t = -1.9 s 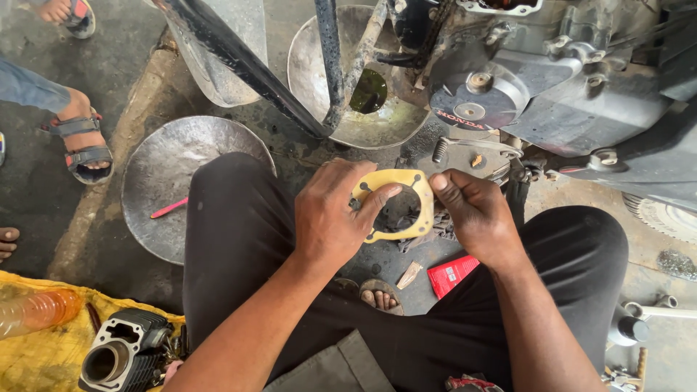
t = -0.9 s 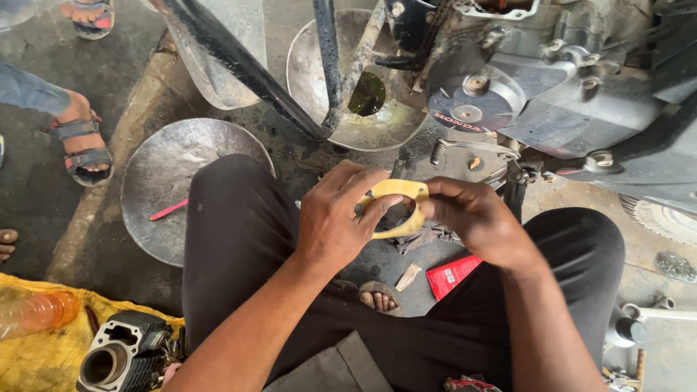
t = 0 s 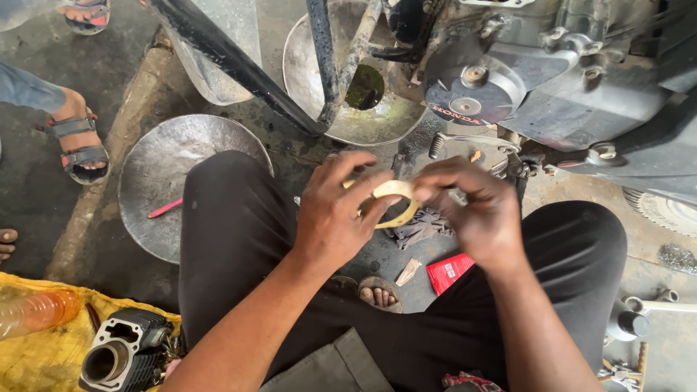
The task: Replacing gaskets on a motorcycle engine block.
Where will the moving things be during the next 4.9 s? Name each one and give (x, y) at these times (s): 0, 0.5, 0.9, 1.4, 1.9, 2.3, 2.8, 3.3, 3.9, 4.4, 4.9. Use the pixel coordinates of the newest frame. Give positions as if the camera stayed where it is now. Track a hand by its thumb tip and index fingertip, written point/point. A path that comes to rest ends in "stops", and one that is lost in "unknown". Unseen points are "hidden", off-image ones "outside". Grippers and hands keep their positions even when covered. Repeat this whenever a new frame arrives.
yellow paper cylinder gasket: (381, 204) (385, 204) (384, 200) (376, 191) (375, 187) (377, 186) (378, 187) (380, 190) (391, 199) (390, 199) (388, 189)
left hand: (394, 202)/(387, 175) (396, 200)/(389, 171) (391, 192)/(378, 164) (379, 174)/(365, 153) (373, 168)/(355, 148) (372, 165)/(354, 148) (376, 170)/(361, 150) (382, 176)/(367, 155) (390, 191)/(386, 165) (386, 195)/(387, 164) (389, 196)/(381, 148)
right hand: (416, 196)/(417, 182) (415, 191)/(412, 193) (425, 177)/(406, 178) (414, 187)/(407, 200) (408, 198)/(398, 206) (415, 185)/(397, 200) (412, 182)/(405, 194) (422, 175)/(403, 178) (414, 180)/(407, 161) (399, 197)/(397, 174) (399, 196)/(398, 183)

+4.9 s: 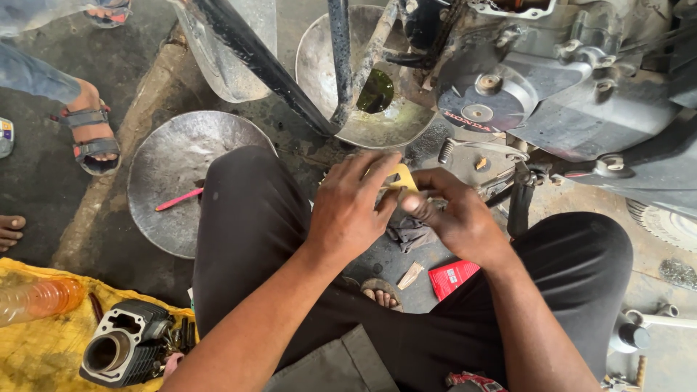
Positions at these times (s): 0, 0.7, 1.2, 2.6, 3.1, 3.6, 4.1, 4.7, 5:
yellow paper cylinder gasket: (396, 187) (400, 201) (404, 207) (399, 212) (398, 212) (397, 210) (395, 204) stops
left hand: (397, 195)/(392, 147) (387, 199)/(400, 158) (392, 200)/(400, 151) (389, 199)/(400, 172) (389, 199)/(396, 177) (390, 192)/(393, 175) (390, 189)/(388, 172) (384, 179)/(377, 166) (384, 180)/(377, 166)
right hand: (407, 195)/(406, 182) (419, 182)/(417, 187) (409, 208)/(412, 196) (393, 202)/(399, 204) (410, 190)/(411, 191) (420, 183)/(424, 200) (426, 182)/(422, 198) (436, 181)/(429, 206) (414, 210)/(417, 210)

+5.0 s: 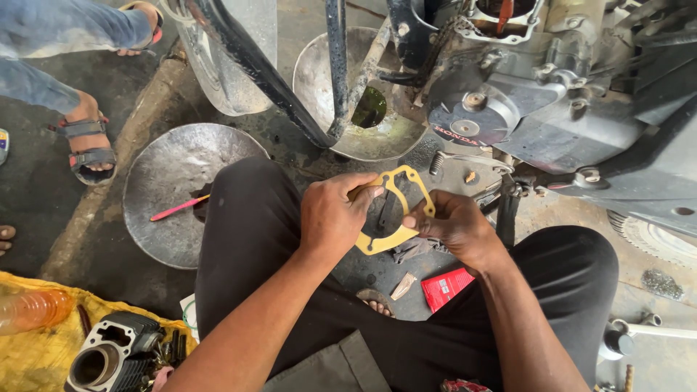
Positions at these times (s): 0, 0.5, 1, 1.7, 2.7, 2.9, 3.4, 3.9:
yellow paper cylinder gasket: (392, 209) (395, 206) (402, 220) (403, 214) (389, 213) (390, 210) (395, 205) (395, 226)
left hand: (381, 188)/(374, 175) (387, 188)/(379, 175) (396, 200)/(398, 190) (394, 201)/(399, 180) (382, 201)/(384, 167) (380, 198)/(375, 165) (383, 198)/(378, 162) (384, 210)/(395, 174)
right hand: (409, 218)/(412, 219) (419, 197)/(415, 179) (397, 203)/(406, 177) (416, 201)/(407, 198) (401, 206)/(403, 207) (411, 196)/(406, 209) (410, 196)/(408, 207) (404, 204)/(406, 209)

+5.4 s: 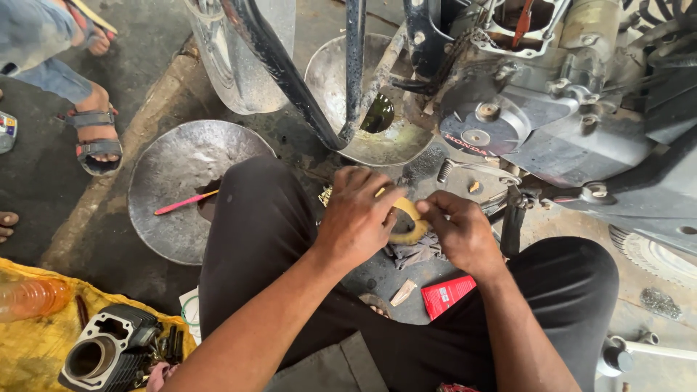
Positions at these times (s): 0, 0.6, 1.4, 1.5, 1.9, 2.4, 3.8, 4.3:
yellow paper cylinder gasket: (403, 216) (401, 199) (432, 192) (432, 191) (427, 194) (421, 204) (417, 224) (411, 230)
left hand: (395, 214)/(403, 191) (406, 210)/(381, 146) (393, 230)/(422, 211) (391, 222)/(422, 207) (376, 197)/(418, 196) (374, 172)/(424, 196) (383, 167)/(415, 212) (389, 173)/(414, 222)
right hand: (419, 208)/(422, 215) (435, 198)/(423, 210) (462, 218)/(444, 192) (460, 207)/(442, 196) (441, 203)/(425, 204) (444, 203)/(433, 194) (444, 193)/(423, 212) (447, 202)/(422, 193)

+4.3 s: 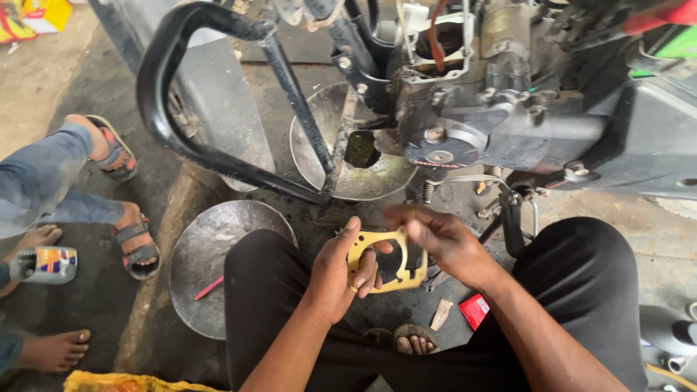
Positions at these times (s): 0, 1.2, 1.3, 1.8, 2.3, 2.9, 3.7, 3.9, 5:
yellow paper cylinder gasket: (386, 260) (389, 259) (384, 261) (385, 253) (392, 252) (390, 242) (393, 243) (392, 242) (386, 245)
left hand: (349, 218)/(388, 251) (370, 228)/(380, 252) (366, 227)/(377, 252) (389, 252)/(385, 218) (379, 240)/(381, 223) (372, 232)/(367, 215) (373, 231)/(368, 215) (372, 230)/(367, 214) (381, 243)/(377, 228)
right hand: (408, 228)/(390, 223) (387, 248)/(385, 245) (389, 251)/(385, 234) (396, 246)/(397, 245) (400, 241)/(394, 225) (418, 226)/(411, 214) (403, 228)/(396, 228) (402, 232)/(395, 230) (403, 249)/(401, 242)

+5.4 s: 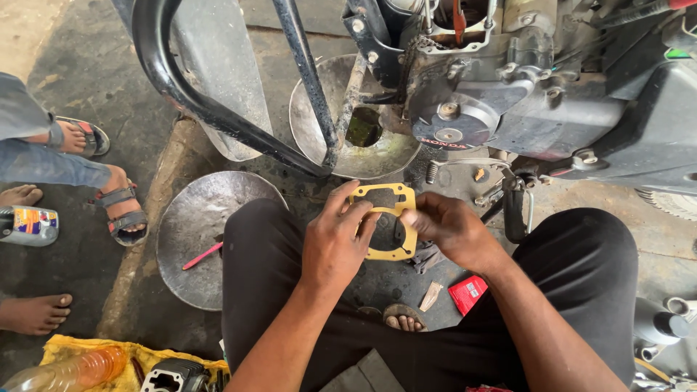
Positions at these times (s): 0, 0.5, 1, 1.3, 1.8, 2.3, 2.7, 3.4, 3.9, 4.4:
yellow paper cylinder gasket: (383, 222) (382, 224) (379, 217) (380, 211) (390, 230) (389, 228) (383, 216) (411, 217) (403, 213) (391, 194)
left hand: (376, 217)/(368, 203) (375, 216)/(366, 205) (371, 207)/(360, 200) (370, 207)/(351, 198) (386, 224)/(382, 202) (382, 216)/(370, 196) (373, 203)/(357, 188) (404, 199)/(405, 154) (392, 191)/(383, 166) (379, 180)/(368, 160)
right hand: (407, 210)/(405, 221) (397, 217)/(398, 227) (401, 212)/(400, 223) (407, 216)/(413, 227) (403, 224)/(409, 228) (403, 207)/(407, 220) (413, 195)/(407, 210) (412, 190)/(422, 202) (413, 186)/(409, 203) (418, 189)/(413, 201)

